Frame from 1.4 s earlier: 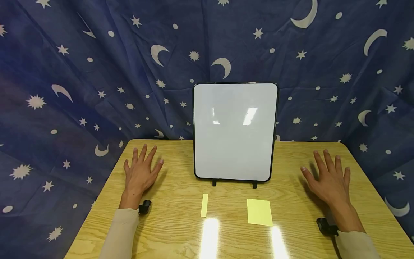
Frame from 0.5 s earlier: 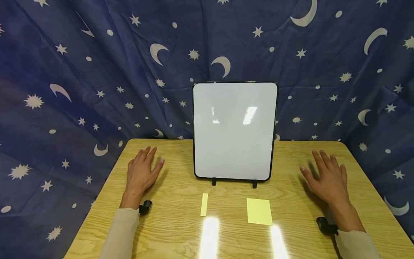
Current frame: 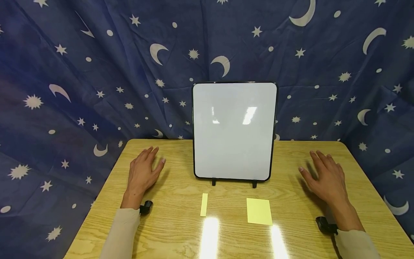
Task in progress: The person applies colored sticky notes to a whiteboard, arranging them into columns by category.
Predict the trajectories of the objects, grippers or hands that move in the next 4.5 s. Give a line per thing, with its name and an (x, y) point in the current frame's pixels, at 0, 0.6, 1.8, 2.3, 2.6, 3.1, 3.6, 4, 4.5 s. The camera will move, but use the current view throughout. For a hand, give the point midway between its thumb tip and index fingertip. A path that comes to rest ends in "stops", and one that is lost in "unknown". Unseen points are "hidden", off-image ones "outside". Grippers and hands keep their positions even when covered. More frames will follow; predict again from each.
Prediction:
left hand: (160, 154) (162, 154) (175, 156) (179, 157) (182, 159) (190, 163) (198, 168) (203, 173) (212, 179)
right hand: (306, 160) (304, 160) (295, 161) (292, 162) (289, 163) (284, 166) (279, 172) (275, 178) (273, 185)

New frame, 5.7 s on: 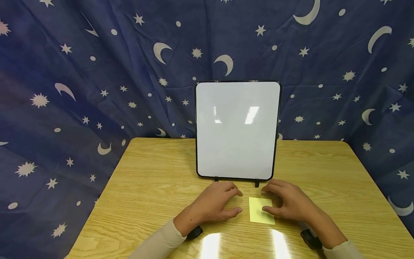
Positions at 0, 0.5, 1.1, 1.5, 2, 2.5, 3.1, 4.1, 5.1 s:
left hand: (241, 202) (248, 208) (253, 209) (255, 214) (255, 213) (255, 213) (255, 213) (255, 215) (253, 209)
right hand: (262, 200) (261, 204) (260, 209) stops

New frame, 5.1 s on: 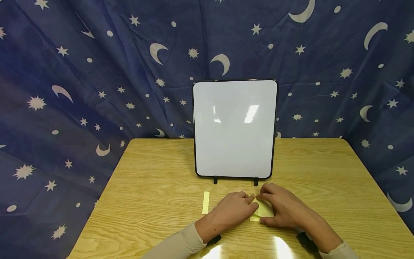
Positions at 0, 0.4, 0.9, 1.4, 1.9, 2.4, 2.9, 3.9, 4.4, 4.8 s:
yellow square sticky note: (262, 208) (261, 206) (259, 205) (259, 203) (261, 201) (259, 199) stops
left hand: (251, 207) (252, 206) (252, 208) (251, 207) (257, 207) (259, 220) stops
right hand: (256, 209) (259, 208) (259, 207) (258, 206) (259, 204) (259, 201) (258, 200) (262, 201) (262, 199) (262, 198)

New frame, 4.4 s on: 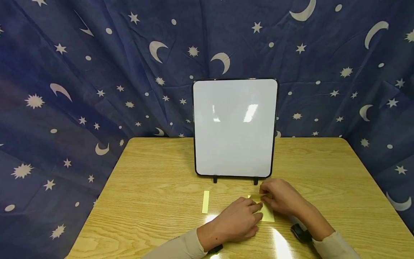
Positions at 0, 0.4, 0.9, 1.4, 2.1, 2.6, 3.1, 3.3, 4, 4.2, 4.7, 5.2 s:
yellow square sticky note: (259, 197) (260, 196) (260, 194) (260, 191) (258, 183) (258, 171) (258, 163) (258, 160) (259, 154) (260, 151) (260, 146) (259, 142)
right hand: (262, 198) (262, 197) (261, 193) (261, 191) (262, 185) (263, 174) (264, 167) (264, 164) (266, 158) (266, 153) (265, 148) (262, 144)

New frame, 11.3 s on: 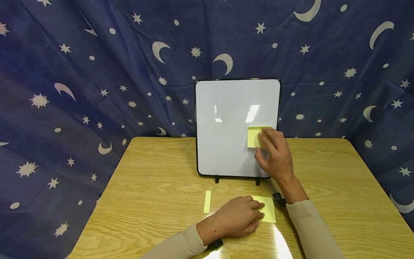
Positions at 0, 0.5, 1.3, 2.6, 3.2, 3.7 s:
left hand: (260, 219) (260, 219) (260, 218) (258, 167) (264, 151) (270, 145)

